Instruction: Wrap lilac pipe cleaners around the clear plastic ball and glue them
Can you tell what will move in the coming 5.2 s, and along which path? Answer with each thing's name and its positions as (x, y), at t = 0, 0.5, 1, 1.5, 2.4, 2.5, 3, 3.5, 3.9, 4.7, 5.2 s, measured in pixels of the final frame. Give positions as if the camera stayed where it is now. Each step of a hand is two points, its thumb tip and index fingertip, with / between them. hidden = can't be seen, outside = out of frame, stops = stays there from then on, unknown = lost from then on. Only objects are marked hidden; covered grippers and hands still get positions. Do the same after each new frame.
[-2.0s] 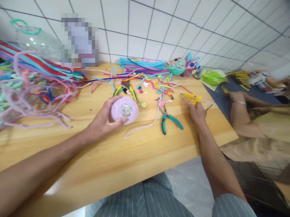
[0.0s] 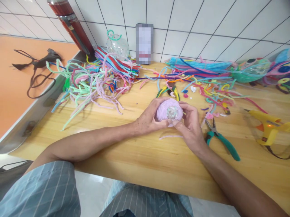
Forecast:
left hand: (172, 123)/(172, 100) (172, 124)/(170, 101) (172, 125)/(170, 101) (172, 127)/(171, 102) (170, 127)/(171, 103) (170, 127)/(171, 103) (171, 127)/(171, 103) (168, 126)/(170, 102) (168, 125)/(171, 102) (165, 118)/(171, 102) (168, 123)/(171, 102)

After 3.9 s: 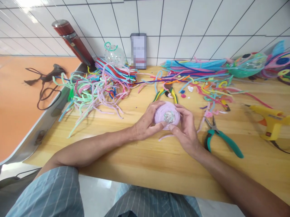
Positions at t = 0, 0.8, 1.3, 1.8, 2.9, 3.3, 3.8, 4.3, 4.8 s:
yellow hot glue gun: (273, 118) (273, 118) (273, 118) (273, 118) (273, 118) (273, 118) (273, 118) (273, 118) (273, 110)
single lilac pipe cleaner: (172, 136) (172, 136) (172, 136) (172, 136) (172, 136) (174, 138) (182, 140) (193, 156) (193, 156)
left hand: (166, 126)/(167, 104) (162, 119)/(167, 104) (166, 124)/(167, 103) (168, 132)/(166, 103) (168, 130)/(164, 100) (169, 129)/(167, 101) (169, 129)/(167, 103) (167, 126)/(165, 103) (171, 132)/(170, 105)
right hand: (170, 126)/(176, 111) (168, 126)/(176, 111) (170, 127)/(176, 111) (170, 126)/(176, 111) (185, 131)/(184, 136) (171, 137)/(172, 139) (177, 144)/(172, 147) (281, 133)/(285, 140) (255, 113)/(262, 119)

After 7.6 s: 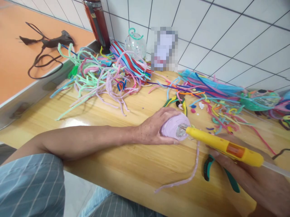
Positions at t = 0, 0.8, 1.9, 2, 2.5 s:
right hand: (217, 148)/(207, 136) (217, 149)/(208, 140) (217, 150)/(205, 142) stops

